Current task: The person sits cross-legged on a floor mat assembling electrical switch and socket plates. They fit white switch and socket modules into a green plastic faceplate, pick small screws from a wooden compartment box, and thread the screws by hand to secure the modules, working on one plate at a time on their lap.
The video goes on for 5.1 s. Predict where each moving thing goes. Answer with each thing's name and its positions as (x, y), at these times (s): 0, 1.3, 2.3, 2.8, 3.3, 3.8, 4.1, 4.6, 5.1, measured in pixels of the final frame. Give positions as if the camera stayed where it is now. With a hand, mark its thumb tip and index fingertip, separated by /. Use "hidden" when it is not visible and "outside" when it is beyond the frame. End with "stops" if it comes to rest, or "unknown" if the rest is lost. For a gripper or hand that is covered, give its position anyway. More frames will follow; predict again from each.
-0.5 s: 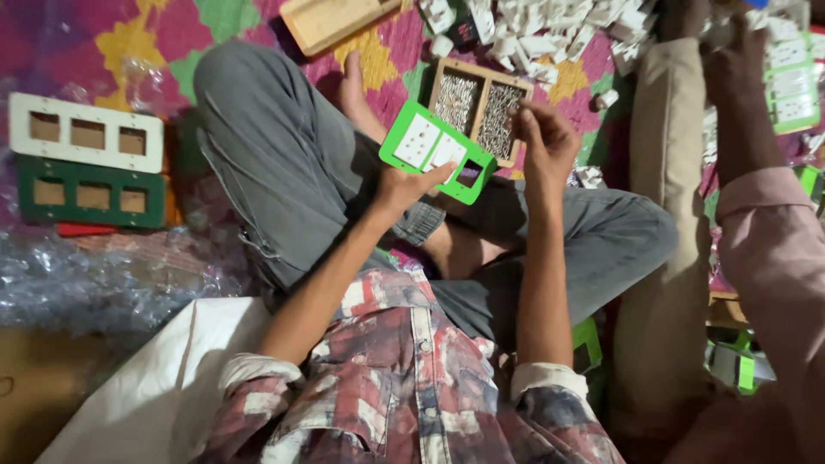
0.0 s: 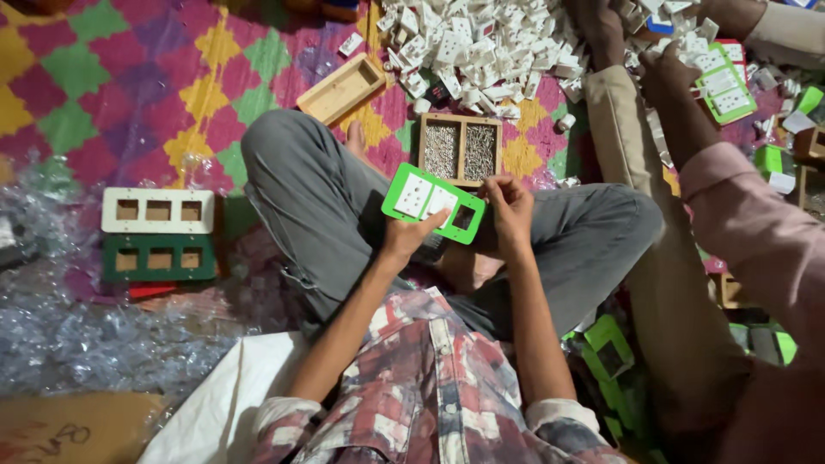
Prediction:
green faceplate with white switch and socket modules: (434, 204) (382, 235) (435, 324) (443, 303) (432, 292) (446, 279) (456, 284) (461, 302) (452, 303)
left hand: (449, 210)/(445, 196) (394, 253)/(383, 222) (436, 338)/(415, 294) (451, 316)/(440, 293) (445, 306)/(433, 290) (472, 289)/(461, 276) (479, 288)/(464, 274) (482, 302)/(471, 283) (468, 309)/(464, 302)

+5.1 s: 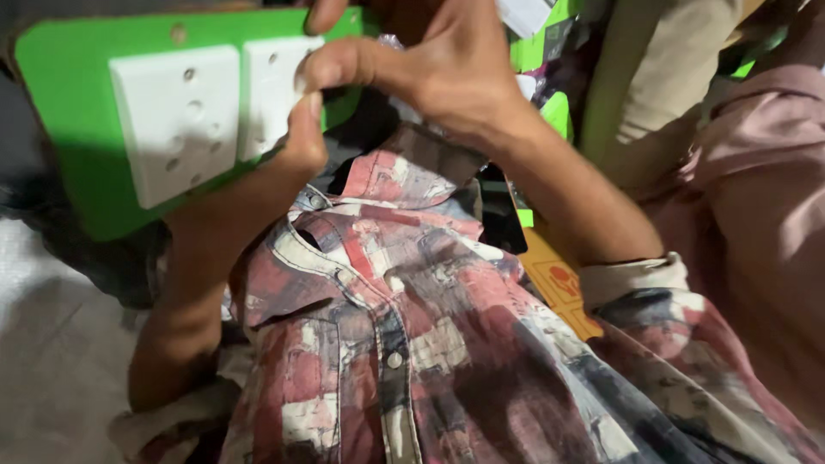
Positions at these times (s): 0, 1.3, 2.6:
green faceplate with white switch and socket modules: (239, 103) (269, 23) (238, 12)
left hand: (294, 96)/(279, 84) (322, 59)/(297, 15) (309, 48)/(280, 1)
right hand: (305, 72)/(325, 35) (344, 18)/outside (330, 37)/(328, 12)

